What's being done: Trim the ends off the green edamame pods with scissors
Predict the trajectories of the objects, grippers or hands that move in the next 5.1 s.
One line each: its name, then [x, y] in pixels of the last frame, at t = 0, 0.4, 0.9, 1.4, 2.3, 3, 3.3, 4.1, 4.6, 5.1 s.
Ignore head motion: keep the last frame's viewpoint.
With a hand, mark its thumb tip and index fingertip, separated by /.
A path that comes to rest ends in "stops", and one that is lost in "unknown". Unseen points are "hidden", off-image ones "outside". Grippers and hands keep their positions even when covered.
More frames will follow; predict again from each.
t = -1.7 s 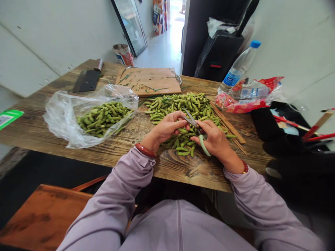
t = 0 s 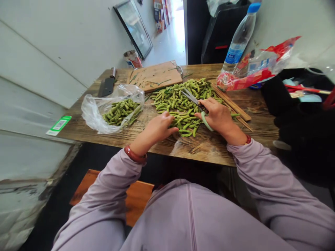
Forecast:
scissors with pale green handles: [200, 107] [200, 106] [202, 107] [199, 107] [198, 110] [196, 113] stops
left hand: [176, 129]/[174, 122] [182, 113]/[183, 114] [181, 99]/[183, 102] [182, 103]/[183, 103] [180, 103]/[179, 102] [185, 107]/[187, 109] [184, 108]/[185, 109] [181, 104]/[179, 103] [186, 105]/[187, 108] [188, 107]/[189, 110]
right hand: [196, 114]/[197, 104] [197, 114]/[197, 103] [197, 113]/[197, 102] [195, 114]/[195, 103] [194, 116]/[194, 105] [191, 121]/[191, 110] [192, 121]/[191, 112] [192, 121]/[190, 108] stops

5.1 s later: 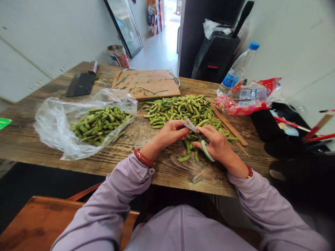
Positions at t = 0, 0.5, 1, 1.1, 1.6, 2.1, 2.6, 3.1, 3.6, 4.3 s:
green edamame pod: hidden hidden hidden hidden hidden hidden hidden [177, 123] [179, 120] [185, 126]
left hand: [195, 131]/[194, 133] [190, 129]/[190, 130] [181, 126]/[180, 127] [180, 130]/[179, 129] [184, 126]/[184, 128] [190, 130]/[188, 130] [182, 118]/[177, 120] [178, 125]/[178, 125] [180, 123]/[179, 124] [189, 128]/[188, 127]

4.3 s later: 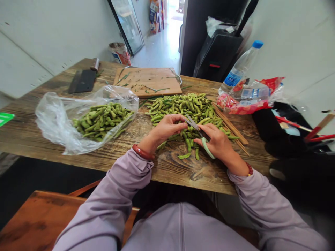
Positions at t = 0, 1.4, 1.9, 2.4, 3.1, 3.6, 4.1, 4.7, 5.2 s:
green edamame pod: [186, 123] [182, 117] [186, 124] [184, 121] [172, 118] hidden hidden hidden hidden
green edamame pod: hidden hidden hidden hidden hidden hidden [179, 124] [185, 123] [187, 126]
left hand: [191, 126]/[189, 125] [186, 119]/[180, 116] [192, 125]/[186, 124] [190, 121]/[185, 122] [178, 111]/[174, 115] [178, 132]/[177, 130] [180, 126]/[181, 127] [187, 125]/[186, 128] [189, 128]/[190, 131]

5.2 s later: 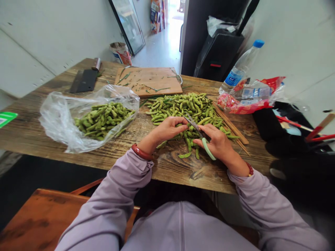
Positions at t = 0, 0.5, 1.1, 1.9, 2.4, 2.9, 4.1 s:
scissors with pale green handles: [199, 132] [199, 132] [201, 130] [200, 131] [205, 128] stops
green edamame pod: [187, 125] [186, 125] [184, 121] [185, 123] [165, 107] hidden hidden
left hand: [189, 128]/[190, 130] [187, 127]/[186, 130] [187, 122]/[182, 120] [190, 125]/[184, 123] [170, 108]/[164, 111] [130, 106]/[131, 108] [189, 122]/[189, 119]
right hand: [194, 140]/[194, 128] [195, 140]/[195, 130] [195, 138]/[196, 125] [195, 140]/[194, 129] [198, 135]/[199, 124] [198, 135]/[200, 124] [199, 133]/[201, 121]

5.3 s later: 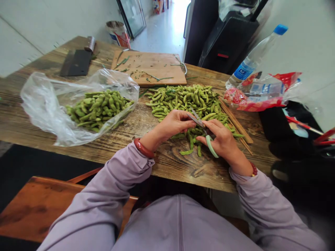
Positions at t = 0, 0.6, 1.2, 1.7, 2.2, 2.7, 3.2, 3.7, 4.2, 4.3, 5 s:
scissors with pale green handles: [205, 130] [204, 128] [205, 127] [206, 127] [204, 128] [204, 127] [203, 128] [209, 123] [208, 125] stops
green edamame pod: [194, 123] [193, 121] [190, 116] [191, 117] [189, 116] [190, 117] [191, 117] [182, 111] hidden hidden hidden
green edamame pod: hidden hidden hidden hidden hidden hidden hidden hidden hidden [181, 114] [185, 109]
left hand: [200, 125]/[199, 125] [197, 122]/[197, 123] [195, 116]/[189, 114] [198, 119]/[193, 121] [196, 118]/[189, 118] [196, 118]/[189, 120] [197, 119]/[190, 120] [183, 113]/[185, 112] [183, 124]/[184, 122] [180, 118]/[180, 120] [190, 114]/[187, 113]
right hand: [198, 137]/[198, 123] [198, 136]/[198, 124] [198, 136]/[200, 119] [199, 135]/[199, 121] [198, 135]/[199, 123] [198, 135]/[199, 123] [197, 135]/[198, 124] [201, 131]/[203, 118] stops

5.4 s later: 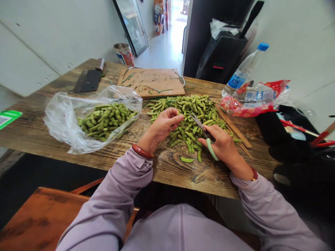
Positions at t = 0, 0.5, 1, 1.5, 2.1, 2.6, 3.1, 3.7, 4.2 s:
green edamame pod: hidden hidden [191, 135] [187, 121] [192, 126] [192, 127] [185, 116] [190, 120] [193, 125]
left hand: [187, 118]/[179, 117] [181, 115]/[178, 116] [190, 138]/[191, 136] [190, 124]/[186, 123] [196, 129]/[195, 129] [196, 129]/[195, 129] [191, 120]/[184, 119] [191, 122]/[186, 120] [197, 127]/[190, 125]

